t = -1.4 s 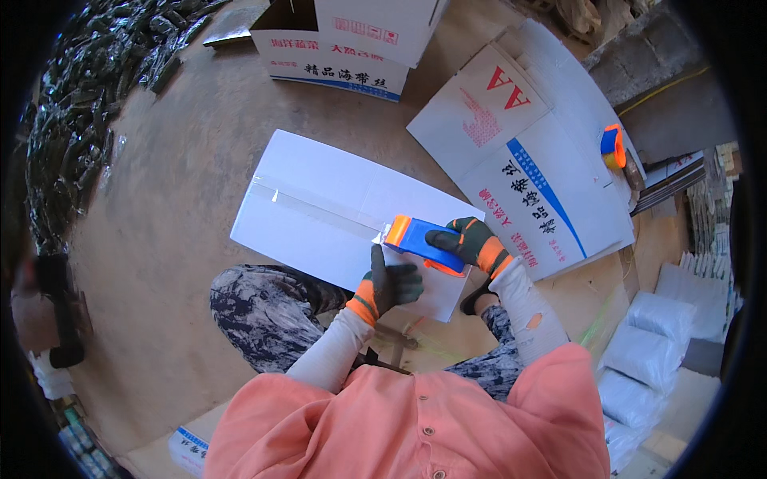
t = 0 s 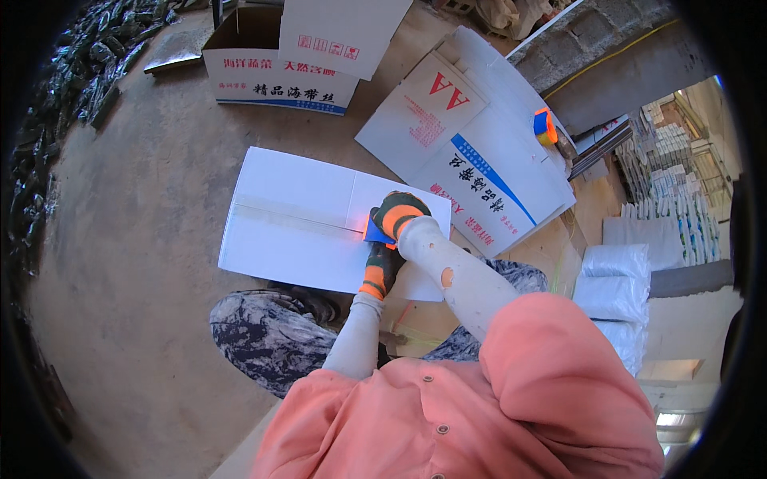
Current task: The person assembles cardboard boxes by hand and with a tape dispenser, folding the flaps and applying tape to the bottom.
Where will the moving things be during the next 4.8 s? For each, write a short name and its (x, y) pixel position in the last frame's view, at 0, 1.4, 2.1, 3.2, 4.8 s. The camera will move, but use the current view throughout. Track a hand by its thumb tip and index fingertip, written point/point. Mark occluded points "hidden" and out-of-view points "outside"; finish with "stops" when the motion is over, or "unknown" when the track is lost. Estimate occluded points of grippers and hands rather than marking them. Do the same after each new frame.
blue and orange tape dispenser: (381, 229) (498, 66) stops
blue and orange tape dispenser: (545, 127) (555, 121) (487, 260) (430, 230) (493, 250)
white cardboard box with blue stripe: (333, 225) (344, 233) (381, 222) (338, 233) hidden
left hand: (400, 253)/(398, 236) (394, 255)/(385, 225) (479, 282)/(478, 255) (335, 227)/(328, 229) unknown
right hand: (388, 220)/(388, 215) (540, 141)/(539, 138) (466, 290)/(472, 261) (429, 250)/(430, 238) (494, 267)/(496, 260)

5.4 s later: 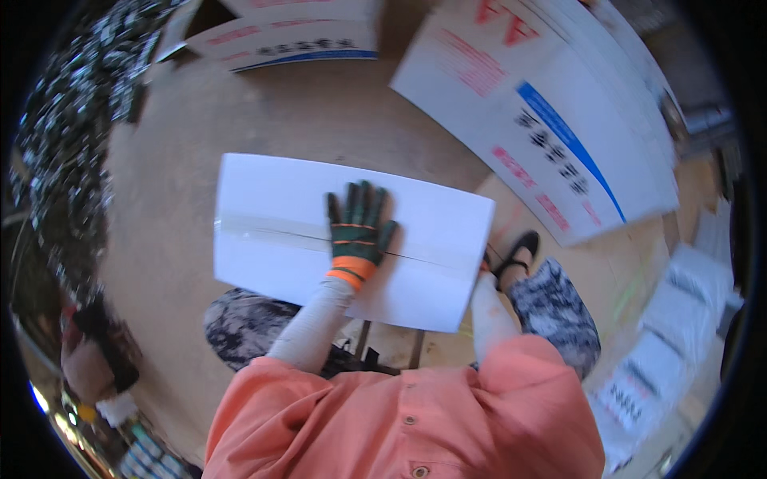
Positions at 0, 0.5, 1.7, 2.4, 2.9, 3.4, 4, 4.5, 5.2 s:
blue and orange tape dispenser: (528, 240) (517, 220) (661, 212) (630, 225) (670, 261) (530, 205) (452, 250) (447, 259) (445, 257)
white cardboard box with blue stripe: (527, 120) (527, 120) (527, 120) (540, 131) (397, 167) (329, 233) (358, 216) (369, 212) (377, 219)
left hand: (392, 224)/(381, 189) (324, 206)/(300, 177) (471, 13)/(488, 5) (568, 115)/(575, 90) (354, 233)/(362, 193) (513, 270)/(516, 261) (215, 214)/(187, 186) (250, 200)/(217, 162) (253, 264)/(247, 235)
right hand: (488, 238)/(489, 240) (517, 257)/(507, 237) (653, 242)/(655, 229) (631, 255)/(621, 243) (659, 272)/(658, 259) (523, 233)/(532, 220) (459, 274)/(463, 262) (448, 285)/(454, 269) (450, 281)/(456, 269)

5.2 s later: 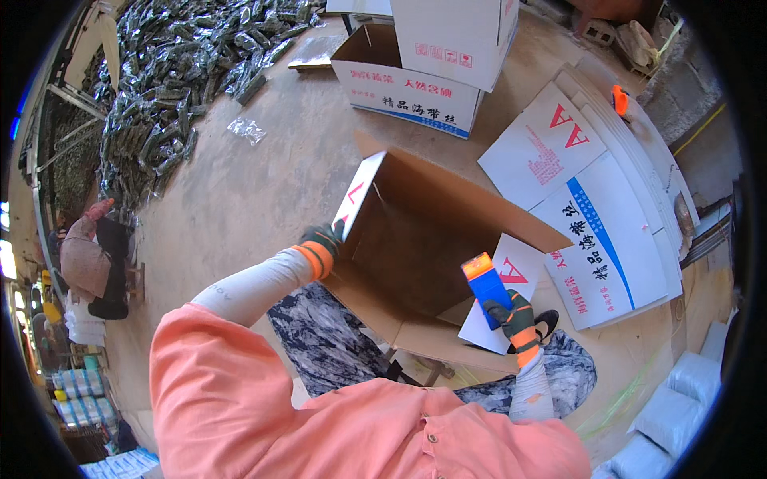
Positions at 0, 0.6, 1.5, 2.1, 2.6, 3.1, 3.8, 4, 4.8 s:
blue and orange tape dispenser: (488, 289) (494, 288) (496, 232) (488, 260) (472, 294) (443, 275) (384, 238) (477, 303) (536, 349)
white cardboard box with blue stripe: (437, 257) (430, 269) (417, 283) (426, 266) (418, 264) (418, 264) (424, 270) (425, 278) (436, 276)
left hand: (331, 254)/(334, 230) (380, 218)/(389, 181) (417, 280)/(430, 257) (412, 262)/(423, 231) (419, 260)/(417, 250) (400, 241)/(403, 245) (359, 191)/(355, 200) (354, 187)/(347, 195) (473, 282)/(481, 255)
right hand: (488, 306)/(493, 302) (497, 316)/(510, 300) (505, 249)/(506, 248) (493, 269)/(503, 268) (478, 303)/(486, 303) (448, 287)/(459, 286) (389, 246)/(407, 254) (475, 308)/(479, 303) (539, 357)/(549, 353)

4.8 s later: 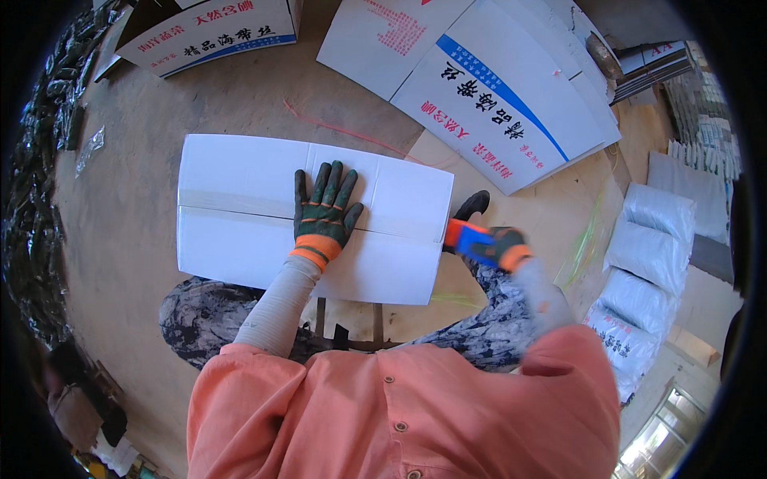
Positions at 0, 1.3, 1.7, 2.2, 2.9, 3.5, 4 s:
blue and orange tape dispenser: (471, 241) (441, 181) (541, 159) (561, 181) (556, 172) (577, 200) (509, 312)
white cardboard box with blue stripe: (467, 81) (467, 81) (467, 81) (474, 81) (474, 91) (511, 154) outside
left hand: (357, 207)/(352, 172) outside (482, 40)/(498, 19) (467, 26)/(486, 4) (475, 30)/(488, 14) (533, 142)/(533, 129) unknown
right hand: (477, 250)/(488, 239) (471, 204)/(454, 193) (555, 198)/(538, 199) (573, 235)/(546, 195) (569, 214)/(536, 177) (580, 241)/(557, 207) (534, 308)/(518, 296)

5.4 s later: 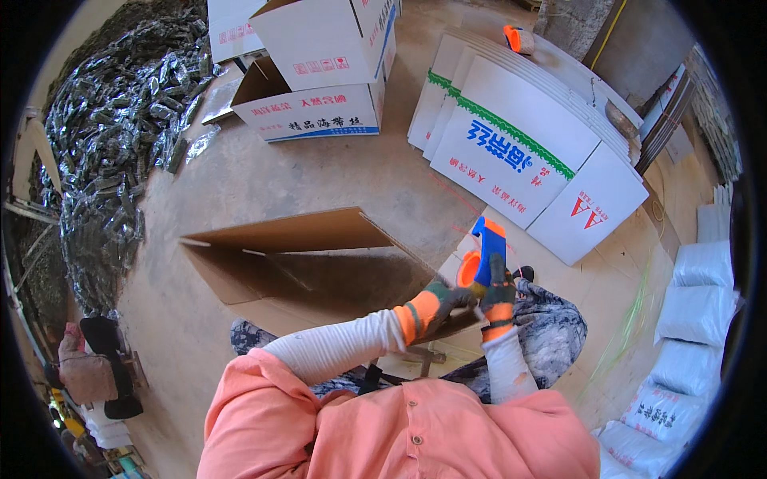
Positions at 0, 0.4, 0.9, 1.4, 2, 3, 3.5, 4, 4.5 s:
blue and orange tape dispenser: (484, 256) (415, 263) (418, 268) (425, 264) (399, 306) (399, 224) (359, 259) (375, 270) (294, 245)
white cardboard box with blue stripe: (330, 273) (320, 270) (349, 252) (368, 259) (374, 249) (348, 272) (346, 258) (330, 256) (365, 259)
left hand: (471, 317)/(475, 306) (400, 325)/(404, 334) (259, 215)/(242, 195) (304, 258)/(315, 237) (325, 178)/(336, 116) (282, 303)/(286, 270) (315, 232)/(318, 216) (345, 257)/(362, 265) (275, 230)/(276, 232)
right hand: (480, 272)/(491, 257) (440, 283)/(433, 273) (435, 289)/(439, 282) (438, 285)/(442, 276) (411, 327)/(417, 306) (407, 237)/(419, 231) (376, 267)/(388, 268) (396, 283)/(400, 276) (300, 250)/(324, 245)

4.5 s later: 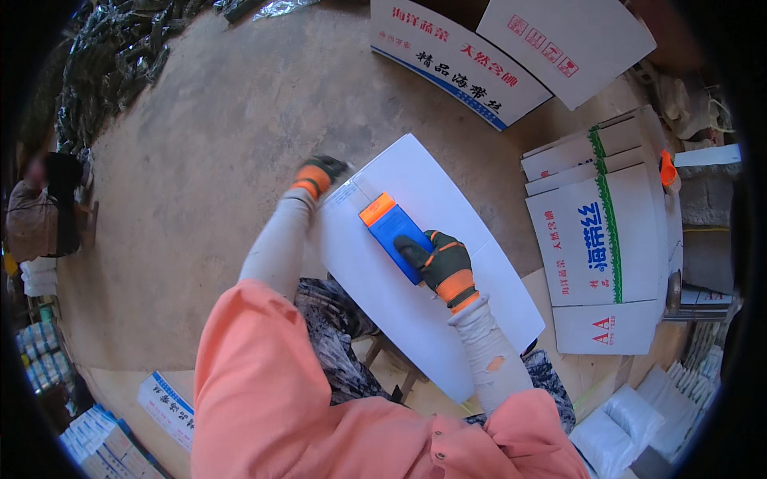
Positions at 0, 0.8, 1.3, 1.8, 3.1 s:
blue and orange tape dispenser: (397, 237) (492, 347) (545, 405) (511, 346) (677, 274)
white cardboard box with blue stripe: (429, 263) (433, 277) (450, 292) (441, 283) (441, 277)
left hand: (343, 168)/(341, 169) (410, 168)/(401, 143) (481, 292)/(497, 266) (475, 292)/(492, 265) (375, 179)/(352, 162)
right hand: (400, 247)/(420, 247) (492, 357)/(498, 351) (543, 413)/(546, 405) (489, 349)/(491, 347) (497, 335)/(504, 335)

